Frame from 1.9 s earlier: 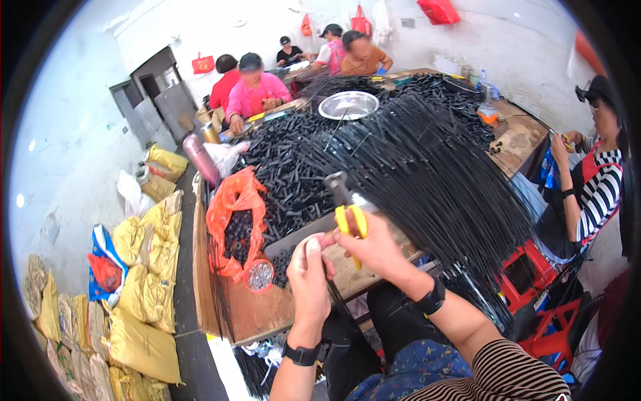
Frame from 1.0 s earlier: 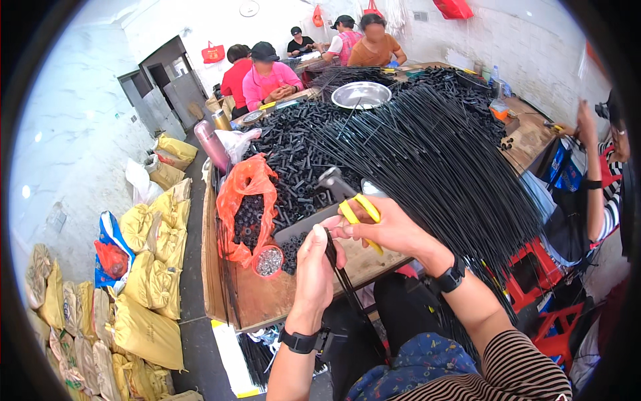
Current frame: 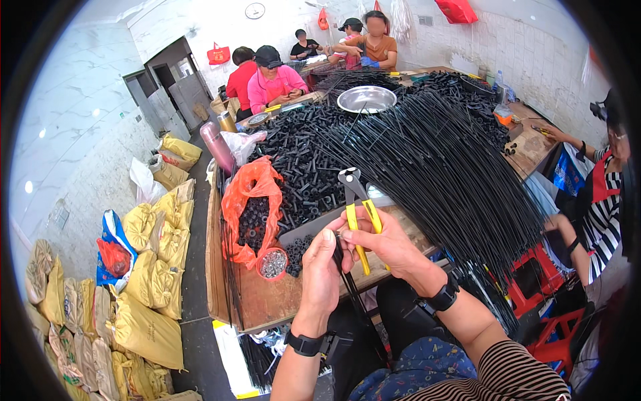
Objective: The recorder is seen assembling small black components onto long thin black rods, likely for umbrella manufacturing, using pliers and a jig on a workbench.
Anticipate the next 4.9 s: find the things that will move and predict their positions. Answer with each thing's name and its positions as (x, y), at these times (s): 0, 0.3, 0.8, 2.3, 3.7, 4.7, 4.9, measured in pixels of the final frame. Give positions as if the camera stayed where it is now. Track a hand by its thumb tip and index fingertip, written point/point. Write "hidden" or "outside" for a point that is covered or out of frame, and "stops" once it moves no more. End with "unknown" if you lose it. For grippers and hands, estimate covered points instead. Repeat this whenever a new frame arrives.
yellow-handled pliers: (359, 208) (359, 211) (361, 225) (385, 242) (370, 257) (371, 230) (378, 228)
assembled black umbrella rib bundle: (354, 294) (354, 294) (351, 299) (348, 305) (343, 302) (303, 306) (256, 338)
left hand: (327, 229)/(345, 218) (330, 230)/(348, 221) (319, 233)/(346, 229) (329, 235)/(344, 242) (305, 239)/(333, 245) (343, 323)/(344, 325) (273, 333)/(277, 329)
right hand: (347, 233)/(339, 224) (348, 236)/(347, 219) (360, 239)/(359, 235) (374, 254)/(392, 248) (368, 261)/(378, 263) (373, 243)/(384, 227) (375, 238)/(383, 220)

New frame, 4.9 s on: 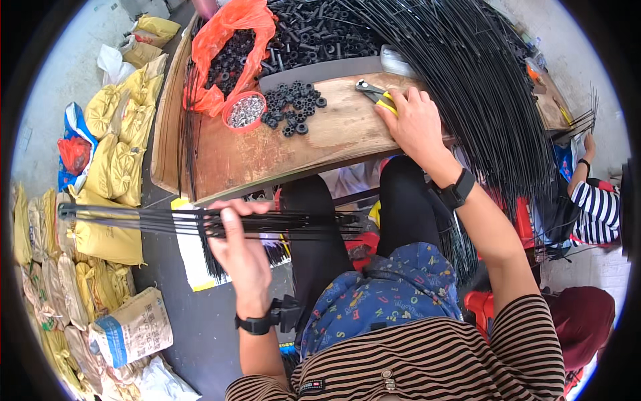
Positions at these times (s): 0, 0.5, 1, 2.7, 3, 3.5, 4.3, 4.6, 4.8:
yellow-handled pliers: (385, 99) (387, 102) (398, 99) (394, 104) (398, 111) stops
assembled black umbrella rib bundle: (205, 221) (182, 269) (167, 307) hidden hidden hidden hidden hidden hidden
left hand: (229, 213)/(235, 206) (159, 264)/(163, 255) (171, 296)/(178, 298) (300, 245)/(290, 239) (339, 233)/(338, 232) (357, 230)/(356, 228) (350, 238)/(348, 235) (343, 239)/(342, 236) (342, 240)/(341, 238)
right hand: (379, 109)/(392, 92) (382, 111)/(395, 94) (395, 109)/(403, 92) (402, 132)/(403, 109) unknown

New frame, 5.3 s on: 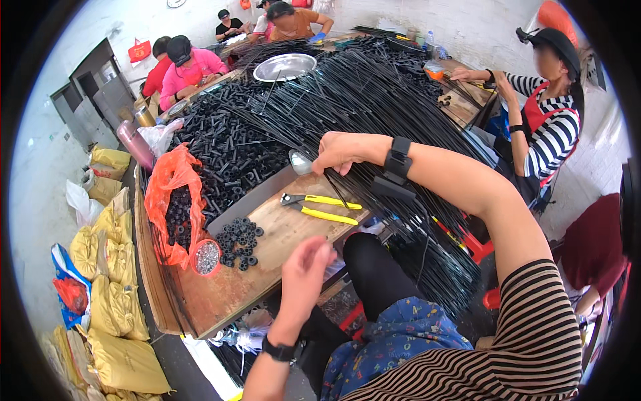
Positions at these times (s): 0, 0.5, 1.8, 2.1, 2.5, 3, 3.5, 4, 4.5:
bunch of thin black rods: (316, 165) (301, 176) (295, 180) (302, 185) (299, 185) (281, 194) (285, 195) (292, 205) (275, 200)
left hand: (325, 247)/(327, 243) (304, 167)/(330, 175) (312, 173)/(309, 176) (310, 179)/(313, 178) (313, 173)/(323, 177) (275, 177)/(288, 183) (285, 188)/(298, 194) (279, 181)/(296, 190) (275, 182)/(284, 191)
right hand: (321, 175)/(333, 170) (309, 184)/(322, 188) (319, 169)/(328, 172) (321, 171)/(334, 173) (322, 179)/(320, 184) (334, 178)/(345, 177) (309, 141)/(320, 151) (334, 148)/(332, 163) (350, 261)/(364, 271)

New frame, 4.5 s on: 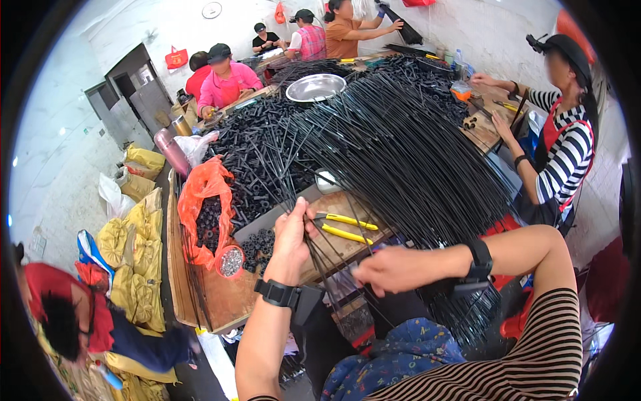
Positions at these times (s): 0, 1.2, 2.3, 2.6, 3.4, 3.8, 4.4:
bunch of thin black rods: (299, 214) (300, 227) (286, 219) (263, 208) (238, 109) (269, 150) (294, 174)
left hand: (300, 197)/(308, 206) (304, 211)/(308, 218) (298, 211)/(299, 224) (271, 191)/(280, 210) (231, 60)/(249, 105) (276, 139)/(279, 160) (306, 146)/(305, 165)
right hand: (361, 275)/(374, 286) (340, 202)/(346, 207) (329, 146)/(332, 150) (327, 161)/(331, 157) (344, 236)/(350, 223) (348, 229)/(354, 219) (316, 226)/(330, 233)

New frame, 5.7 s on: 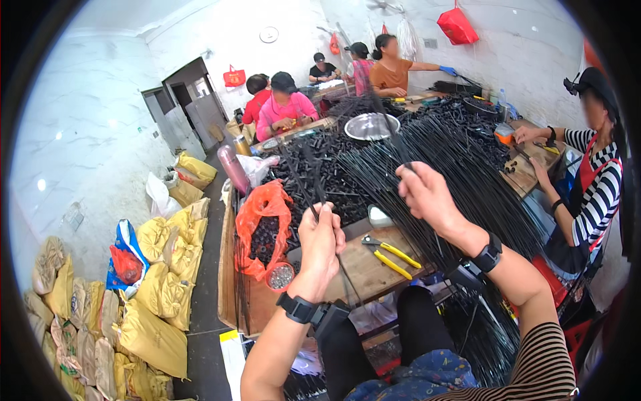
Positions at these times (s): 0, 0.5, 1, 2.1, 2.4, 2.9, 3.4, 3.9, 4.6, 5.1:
bunch of thin black rods: (406, 165) (415, 156) (377, 174) (397, 173) (430, 138) (431, 141) (428, 142) (451, 156) (416, 235) (434, 208)
left hand: (328, 206)/(333, 209) (326, 211)/(334, 215) (355, 218)/(357, 222) (344, 216)/(346, 219) (325, 216)/(328, 223) (323, 222)/(327, 229) (318, 249)/(326, 246) (207, 313)/(215, 307) (272, 258)/(278, 257) (226, 190)/(231, 197)
right hand: (403, 172)/(400, 182) (404, 159)/(404, 165) (352, 190)/(371, 183) (377, 178)/(386, 170) (410, 145)/(418, 137) (410, 149)/(418, 142) (409, 143)/(411, 139) (436, 162)/(431, 158) (447, 261)/(434, 259) (467, 236)/(453, 234)

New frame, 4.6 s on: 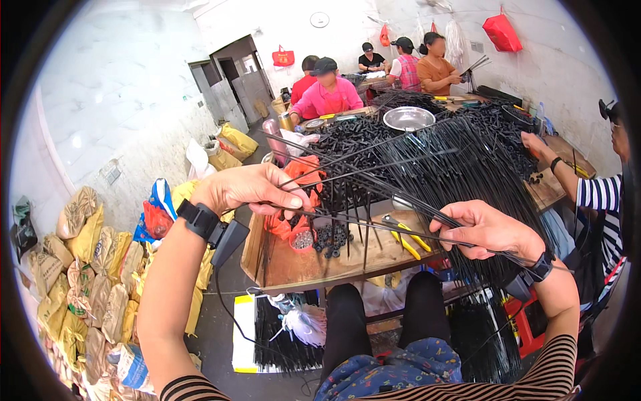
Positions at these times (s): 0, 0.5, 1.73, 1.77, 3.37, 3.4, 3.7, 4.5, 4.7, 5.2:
bunch of thin black rods: (421, 207) (440, 187) (424, 158) (426, 159) (403, 173) (403, 173) (393, 175) (370, 188) (369, 188) (369, 196)
left hand: (299, 206)/(304, 209) (269, 150)/(272, 158) (331, 108)/(340, 113) (337, 115)/(345, 119) (353, 171)/(363, 176) (352, 172)/(362, 176) (358, 164)/(361, 174) (380, 162)/(366, 164) (381, 164)/(366, 167) (375, 167)/(378, 172)
right hand: (446, 235)/(435, 233) (467, 216)/(455, 214) (422, 180)/(418, 170) (421, 182)/(418, 172) (407, 176)/(400, 180) (407, 178)/(399, 181) (404, 185)/(392, 189) (401, 197)/(392, 205) (403, 198)/(393, 206) (397, 204)/(387, 213)

